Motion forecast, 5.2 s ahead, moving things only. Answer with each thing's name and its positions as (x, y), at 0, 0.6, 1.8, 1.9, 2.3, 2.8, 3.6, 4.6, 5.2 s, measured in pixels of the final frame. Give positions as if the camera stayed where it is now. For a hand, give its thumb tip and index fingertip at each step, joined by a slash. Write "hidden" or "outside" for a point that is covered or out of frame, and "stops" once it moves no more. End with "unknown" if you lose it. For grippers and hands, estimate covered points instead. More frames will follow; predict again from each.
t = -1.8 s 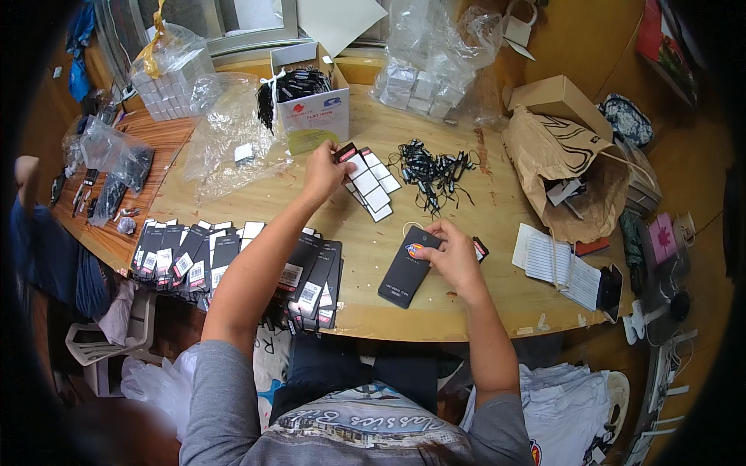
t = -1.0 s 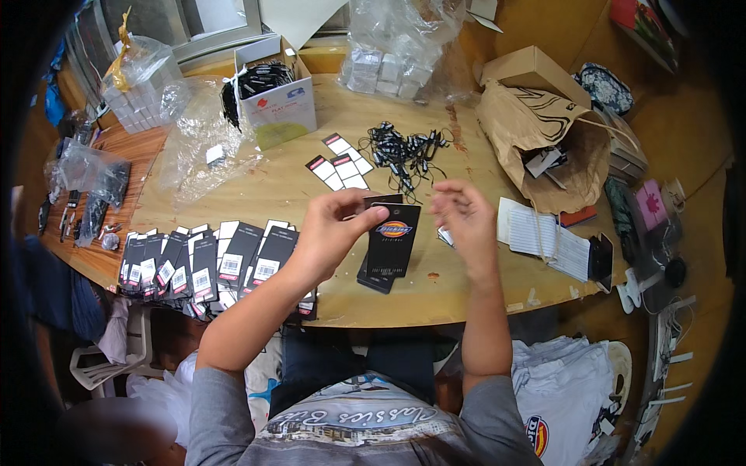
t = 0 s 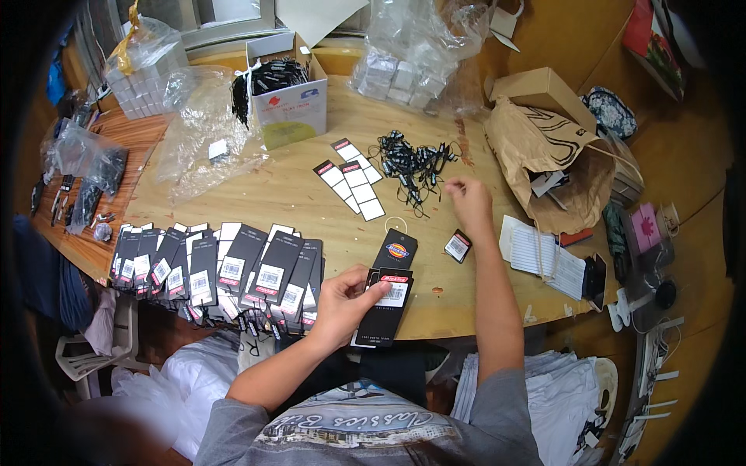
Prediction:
black Dickies logo hang tag: (382, 313) (378, 324) (411, 323) (407, 329) (399, 333) (387, 343) (373, 307) (380, 303) (380, 294)
small barcode tag: (393, 291) (385, 303) (425, 309) (422, 315) (413, 318) (403, 328) (378, 279) (379, 301) (384, 302)
black string tag fastener: hidden (432, 187) (432, 274) (435, 269) (438, 255) (427, 265) (401, 280) (395, 303) (396, 299)
left hand: (387, 286)/(385, 287) (381, 295)/(386, 290) (421, 306)/(418, 299) (420, 311)/(419, 305) (409, 315)/(407, 310) (398, 324)/(397, 320) (375, 276)/(363, 272) (377, 305)/(368, 299) (367, 304)/(367, 286)
right hand: (445, 191)/(444, 190) (434, 189)/(442, 190) (431, 285)/(428, 275) (435, 279)/(427, 273) (448, 252)/(429, 252) (472, 209)/(457, 204) (405, 286)/(413, 279) (398, 296)/(407, 292) (395, 302)/(406, 298)

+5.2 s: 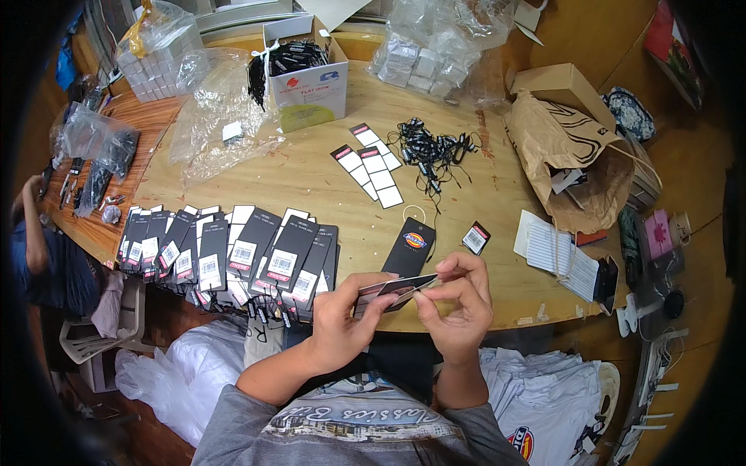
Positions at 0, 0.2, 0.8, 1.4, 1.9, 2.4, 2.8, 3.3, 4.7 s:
black Dickies logo hang tag: (400, 285) (402, 289) (401, 293) (405, 303) (405, 311) (408, 308) (409, 307) (402, 312) (383, 304)
small barcode tag: (408, 295) (408, 297) (403, 294) (408, 307) (412, 314) (410, 312) (412, 308) (404, 313) (393, 295)
black string tag fastener: (416, 291) hidden hidden hidden hidden hidden hidden hidden (402, 300)
left hand: (386, 295)/(387, 276) (387, 299)/(394, 279) (379, 306)/(399, 283) (383, 305)/(394, 294) (386, 314)/(395, 304) (385, 312)/(396, 301) (386, 313)/(395, 303) (397, 317)/(399, 303) (315, 265)/(326, 268)
right hand: (415, 294)/(427, 290) (416, 297)/(430, 292) (408, 294)/(425, 290) (405, 307)/(422, 305) (407, 312)/(424, 311) (404, 310)/(422, 309) (403, 307)/(422, 312) (402, 307)/(415, 306) (453, 292)/(452, 283)

